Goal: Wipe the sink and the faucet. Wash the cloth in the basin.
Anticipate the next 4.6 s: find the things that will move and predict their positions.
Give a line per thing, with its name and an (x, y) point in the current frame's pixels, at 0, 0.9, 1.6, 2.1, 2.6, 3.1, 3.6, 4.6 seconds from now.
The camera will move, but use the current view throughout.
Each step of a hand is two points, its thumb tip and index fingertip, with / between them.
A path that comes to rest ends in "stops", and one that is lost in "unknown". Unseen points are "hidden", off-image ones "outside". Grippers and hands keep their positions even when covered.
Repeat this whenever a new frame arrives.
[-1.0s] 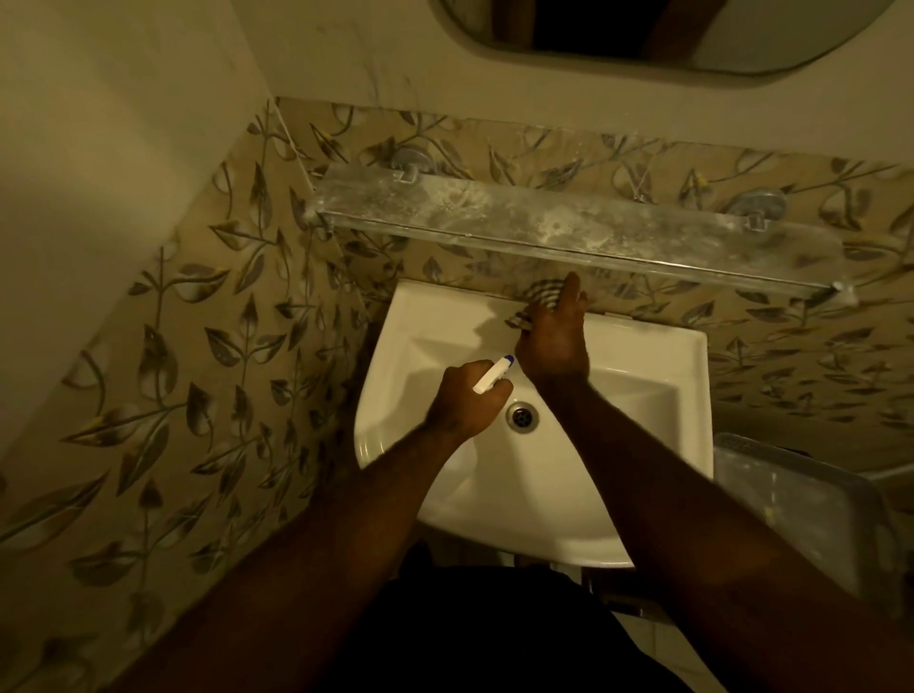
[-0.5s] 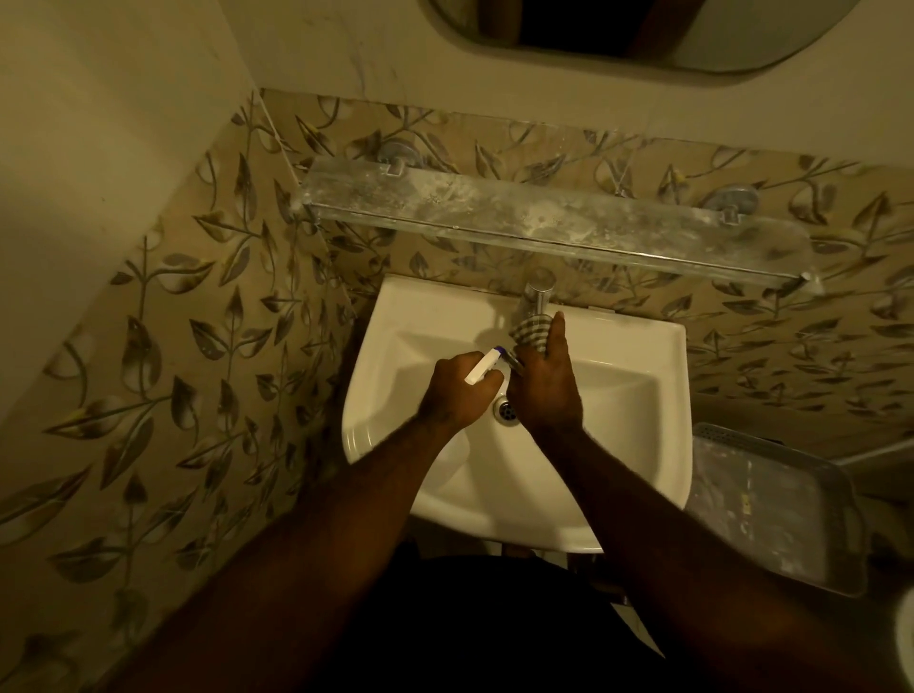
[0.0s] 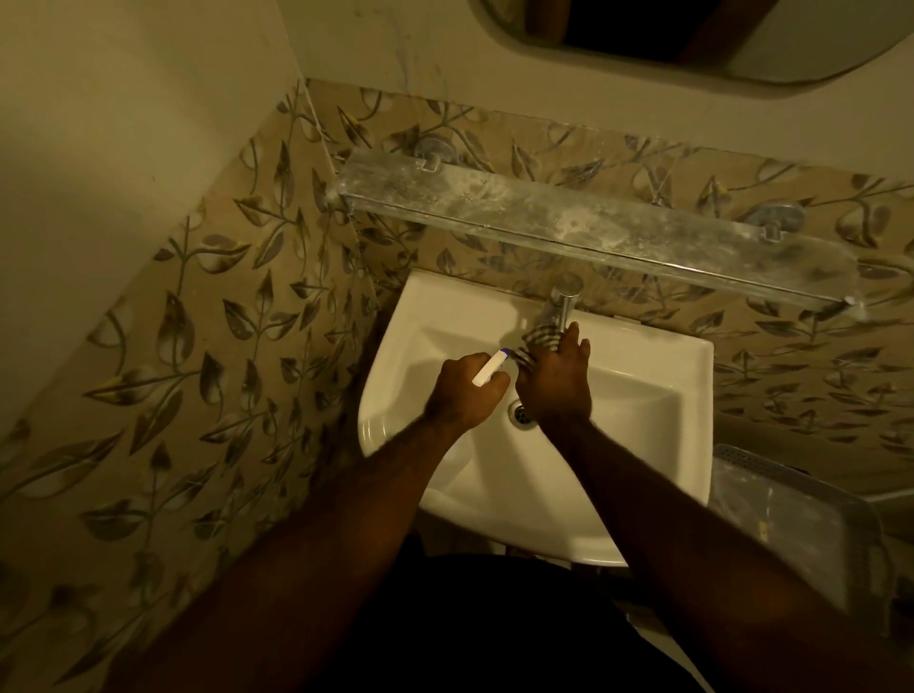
white spray bottle with blue nozzle: (486, 373) (471, 369) (422, 320) (408, 303) (402, 311) (480, 334) (744, 483) (884, 525)
checkered cloth: (541, 342) (522, 389) (506, 305) (444, 309) (450, 323) (532, 360) (782, 497) (908, 613)
left hand: (499, 371)/(495, 381) (483, 369)/(478, 382) (437, 319)/(435, 326) (427, 303)/(423, 306) (423, 305)/(419, 313) (502, 327)/(500, 331) (767, 481)/(750, 482) (913, 530)/(885, 522)
right hand: (526, 368)/(535, 348) (503, 409)/(511, 399) (484, 317)/(501, 295) (437, 323)/(438, 312) (447, 326)/(440, 332) (538, 342)/(516, 339) (804, 492)/(751, 464) (903, 616)/(899, 602)

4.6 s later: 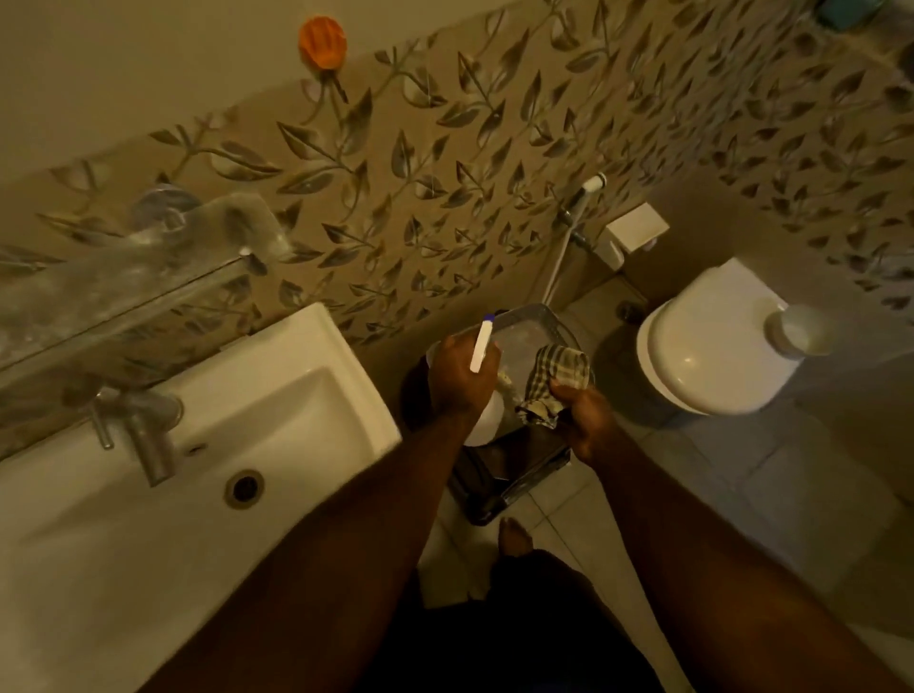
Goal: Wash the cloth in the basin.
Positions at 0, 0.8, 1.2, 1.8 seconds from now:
checkered cloth: (553, 383) (517, 361) (523, 364) (532, 367)
left hand: (495, 343)/(486, 348) (496, 341)/(474, 341) (497, 344)/(482, 349) (483, 353)/(450, 337)
right hand: (549, 389)/(548, 378) (523, 368)/(524, 358) (522, 374)/(525, 363) (523, 397)/(518, 366)

